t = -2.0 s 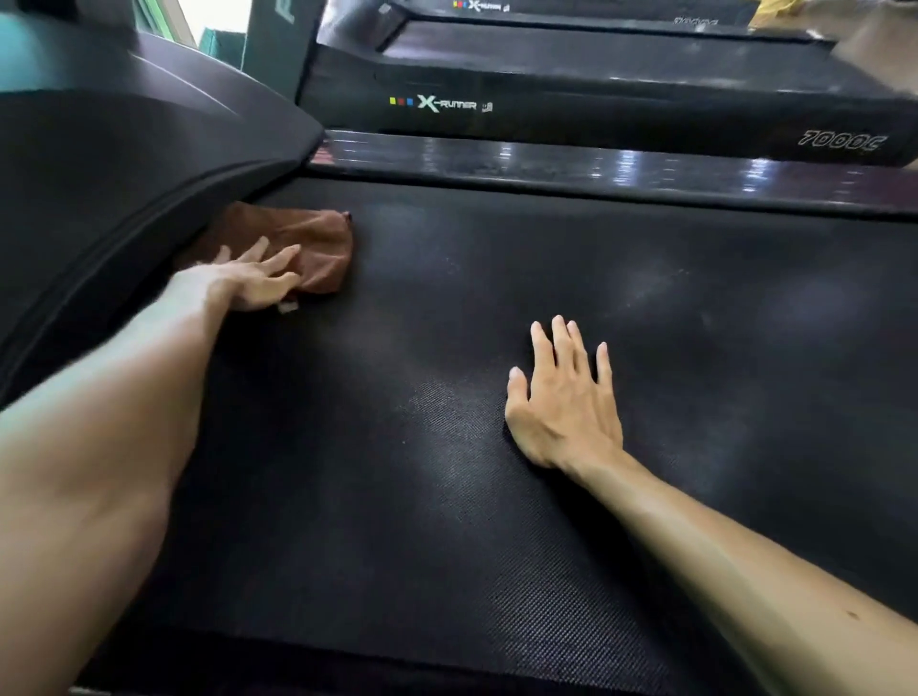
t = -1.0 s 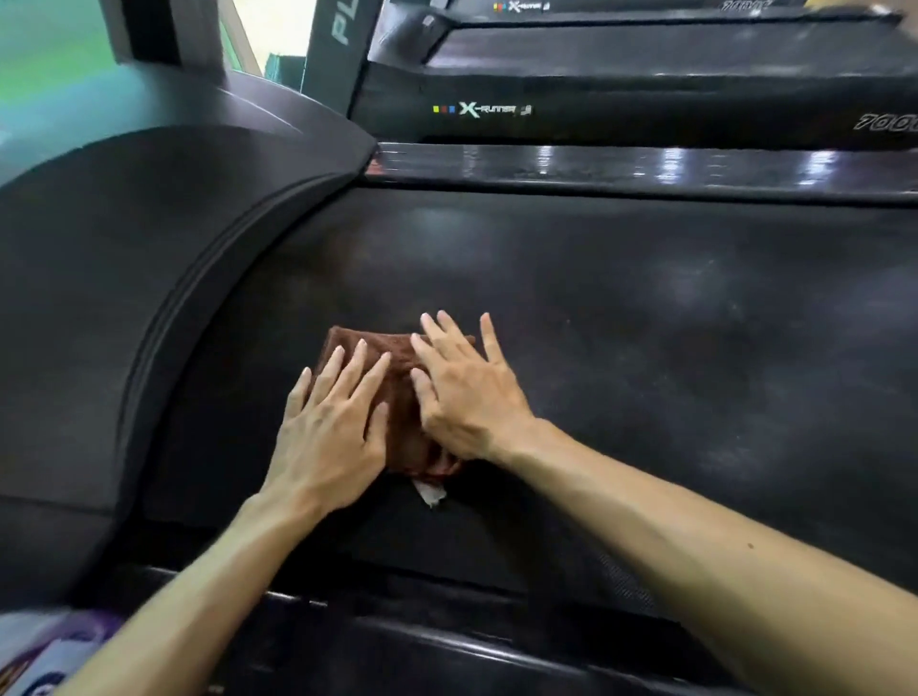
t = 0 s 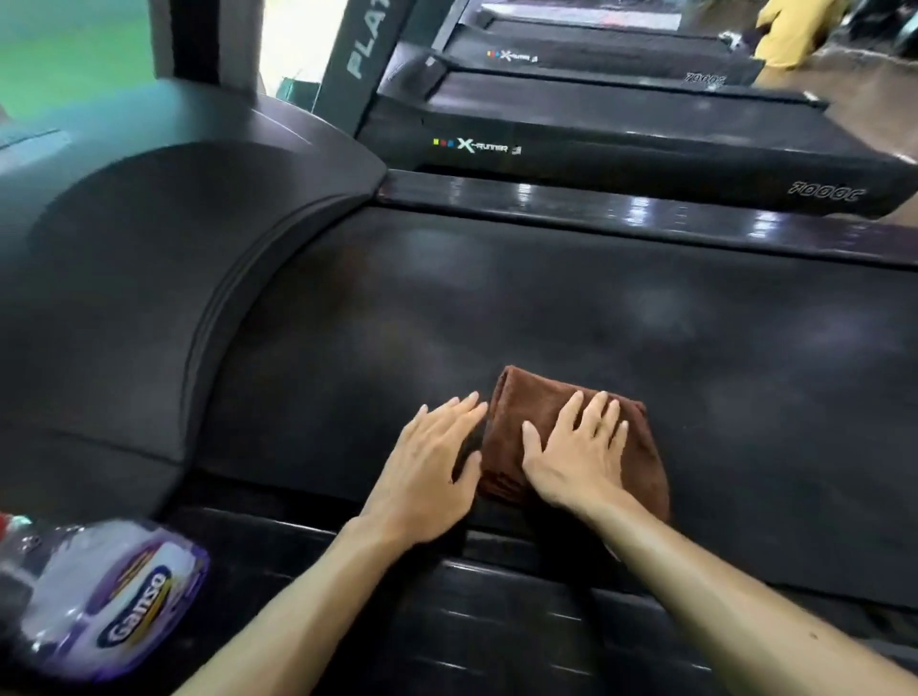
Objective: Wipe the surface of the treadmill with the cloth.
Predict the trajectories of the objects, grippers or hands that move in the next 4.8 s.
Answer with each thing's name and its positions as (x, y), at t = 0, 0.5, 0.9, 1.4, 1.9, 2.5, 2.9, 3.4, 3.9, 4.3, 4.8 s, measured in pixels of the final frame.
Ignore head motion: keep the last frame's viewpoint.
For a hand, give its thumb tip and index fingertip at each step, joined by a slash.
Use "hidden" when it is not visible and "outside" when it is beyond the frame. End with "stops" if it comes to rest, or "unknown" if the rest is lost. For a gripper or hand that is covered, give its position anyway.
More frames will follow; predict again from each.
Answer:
brown cleaning cloth: (571, 445) (579, 459) (484, 470) (430, 453) (561, 492) (552, 487) (534, 472) (427, 426) (345, 404) (348, 430) (378, 432)
left hand: (477, 452)/(482, 399) (329, 464)/(282, 413) (322, 472)/(280, 415) (307, 474)/(285, 418) (306, 477)/(283, 421) (307, 474)/(285, 422) (310, 480)/(287, 423) (325, 445)/(286, 418) (383, 418)/(371, 364) (398, 445)/(343, 397) (341, 436)/(323, 380)
right hand: (533, 424)/(580, 394) (523, 443)/(537, 397) (411, 482)/(412, 424) (349, 472)/(368, 403) (494, 530)/(505, 439) (481, 524)/(489, 441) (454, 492)/(474, 419) (435, 411)/(431, 357) (545, 441)/(546, 401) (538, 437)/(546, 396) (377, 421)/(398, 375)

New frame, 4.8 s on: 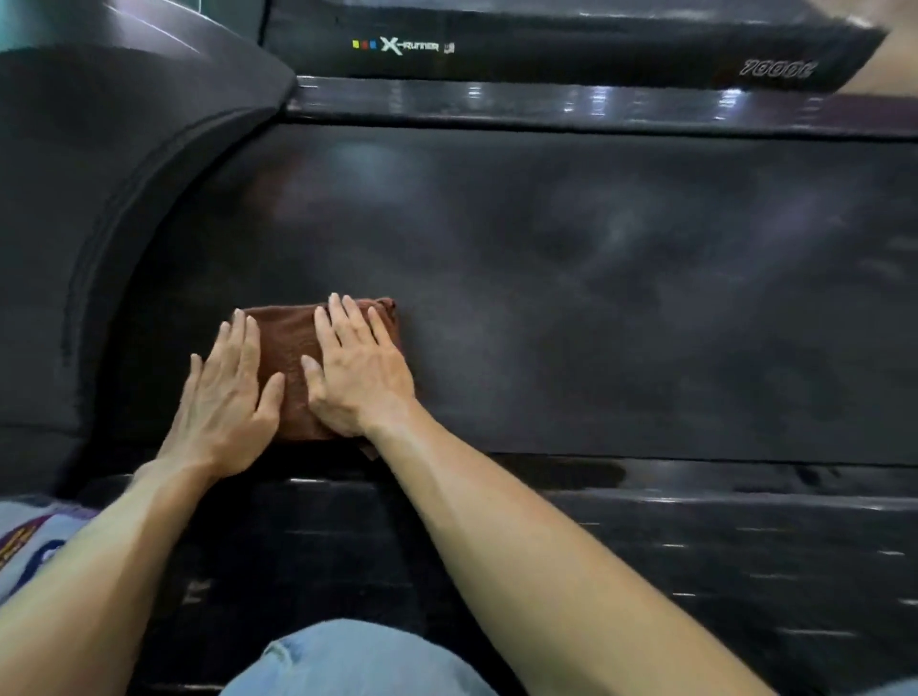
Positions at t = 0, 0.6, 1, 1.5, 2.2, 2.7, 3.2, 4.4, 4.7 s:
brown cleaning cloth: (316, 369) (509, 314) (692, 385) (712, 381) (655, 401) (726, 407) (743, 382) (647, 304) (733, 300)
left hand: (274, 377)/(243, 320) (491, 315)/(459, 271) (689, 392)/(646, 330) (524, 362)/(516, 313) stops
right hand: (309, 356)/(329, 305) (521, 298)/(527, 258) (710, 376)/(712, 328) (627, 357)/(660, 308) (583, 409)/(595, 346) (640, 388)/(668, 335) (680, 345)/(710, 317) (585, 298)/(596, 264) (670, 265)/(702, 250)

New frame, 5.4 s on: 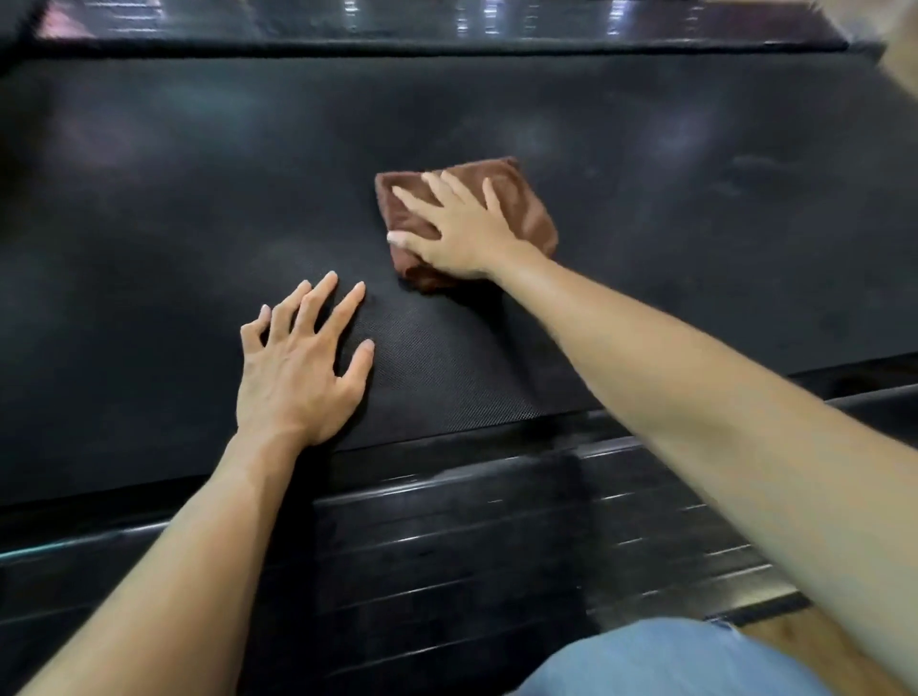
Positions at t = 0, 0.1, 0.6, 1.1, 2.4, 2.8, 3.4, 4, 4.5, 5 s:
brown cleaning cloth: (465, 222) (488, 273) (527, 332) (553, 358) (565, 278) (567, 247) (539, 297) (574, 202) (533, 136) (536, 125)
left hand: (363, 339)/(351, 285) (364, 341)/(353, 284) (364, 341)/(353, 286) (366, 343)/(354, 287) (363, 340)/(354, 284) (364, 341)/(355, 286) (366, 346)/(355, 291) (366, 246)/(337, 197) stops
right hand: (396, 231)/(404, 188) (418, 296)/(418, 243) (457, 356)/(451, 294) (475, 374)/(476, 310) (490, 267)/(506, 224) (502, 236)/(512, 204) (476, 293)/(477, 249) (516, 188)/(532, 159) (479, 122)/(494, 103) (482, 116)/(494, 97)

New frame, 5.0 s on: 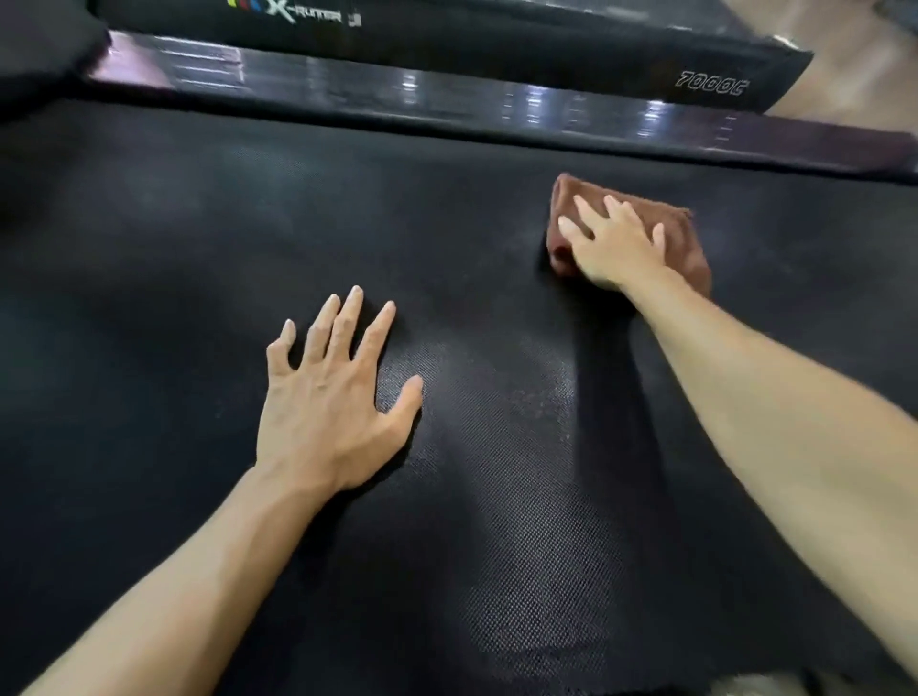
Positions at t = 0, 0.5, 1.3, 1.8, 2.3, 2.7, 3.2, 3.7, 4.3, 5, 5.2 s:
brown cleaning cloth: (625, 237) (575, 203) (551, 261) (582, 298) (484, 361) (447, 545) (420, 535) (398, 572) (674, 397) (819, 438) (852, 492)
left hand: (416, 374)/(385, 297) (416, 372)/(358, 303) (416, 374)/(358, 302) (398, 389)/(328, 299) (232, 567)/(131, 449) (188, 635)/(112, 502) (430, 573)/(386, 449) (405, 572)/(364, 463) (701, 402)/(673, 332) (855, 452)/(809, 383) (892, 518)/(849, 437)
right hand: (565, 220)/(577, 198) (519, 186)/(538, 167) (492, 271)/(494, 234) (512, 292)/(522, 256) (392, 359)/(411, 308) (344, 582)/(345, 482) (474, 501)/(479, 417) (438, 555)/(450, 452) (727, 395)/(720, 338) (852, 430)/(822, 369) (878, 509)/(831, 414)

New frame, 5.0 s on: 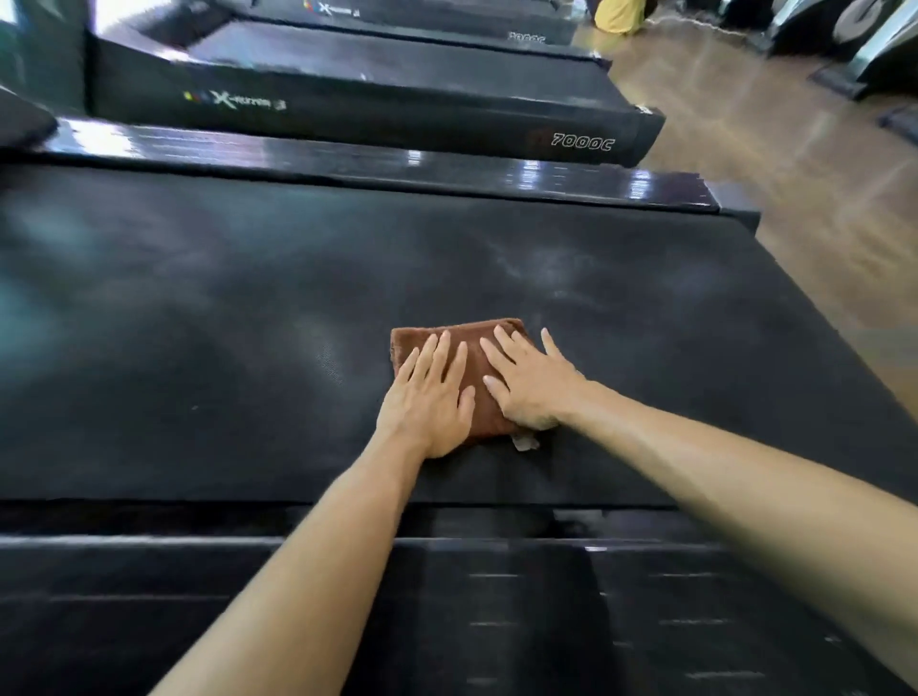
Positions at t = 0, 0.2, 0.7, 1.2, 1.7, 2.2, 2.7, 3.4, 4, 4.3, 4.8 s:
brown cleaning cloth: (463, 382) (473, 419) (468, 431) (474, 428) (483, 440) (441, 449) (453, 456) (529, 378) (517, 355) (533, 443) (504, 443)
left hand: (467, 386)/(454, 340) (469, 427)/(468, 376) (453, 448)/(468, 387) (461, 454)/(460, 379) (347, 400)/(354, 356) (276, 405)/(258, 358) (277, 412)/(264, 363) stops
right hand: (485, 375)/(486, 335) (491, 432)/(492, 369) (477, 425)/(499, 374) (485, 427)/(494, 376) (423, 430)/(468, 370) (358, 457)/(375, 390) (360, 471)/(376, 399) (449, 349)/(489, 316) (444, 321)/(483, 296) (450, 419)/(492, 368) (419, 451)/(438, 386)

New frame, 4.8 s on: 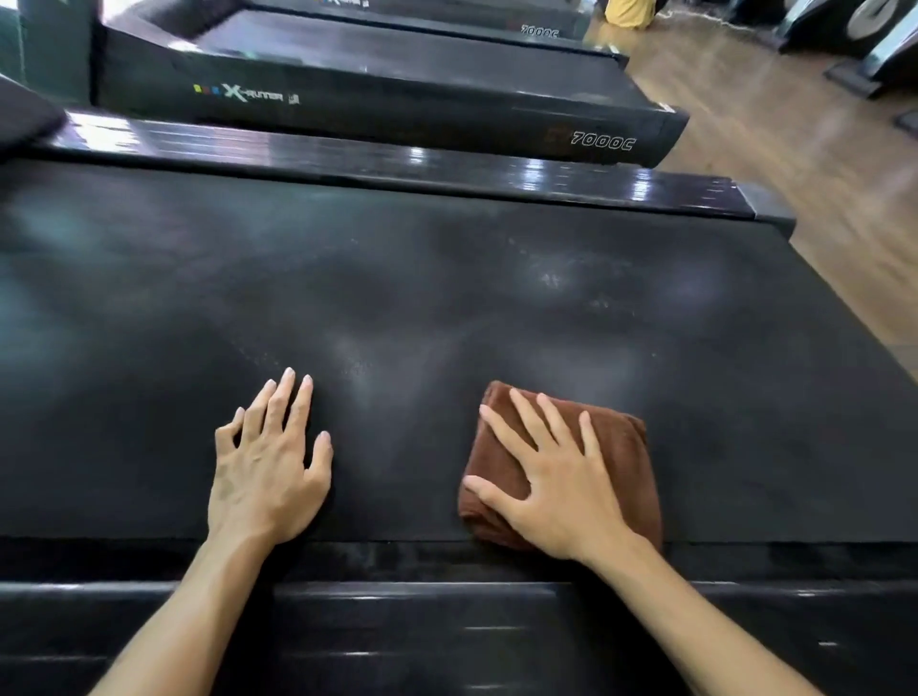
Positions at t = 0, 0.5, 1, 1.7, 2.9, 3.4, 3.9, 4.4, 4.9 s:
brown cleaning cloth: (561, 471) (515, 471) (506, 460) (560, 467) (581, 440) (535, 474) (483, 458) (451, 419) (465, 387)
right hand: (473, 479)/(486, 406) (427, 482)/(441, 405) (422, 466)/(438, 396) (469, 473)/(480, 403) (498, 428)/(518, 374) (449, 495)/(456, 418) (393, 479)/(401, 406) (365, 433)/(380, 372) (384, 395)/(407, 341)

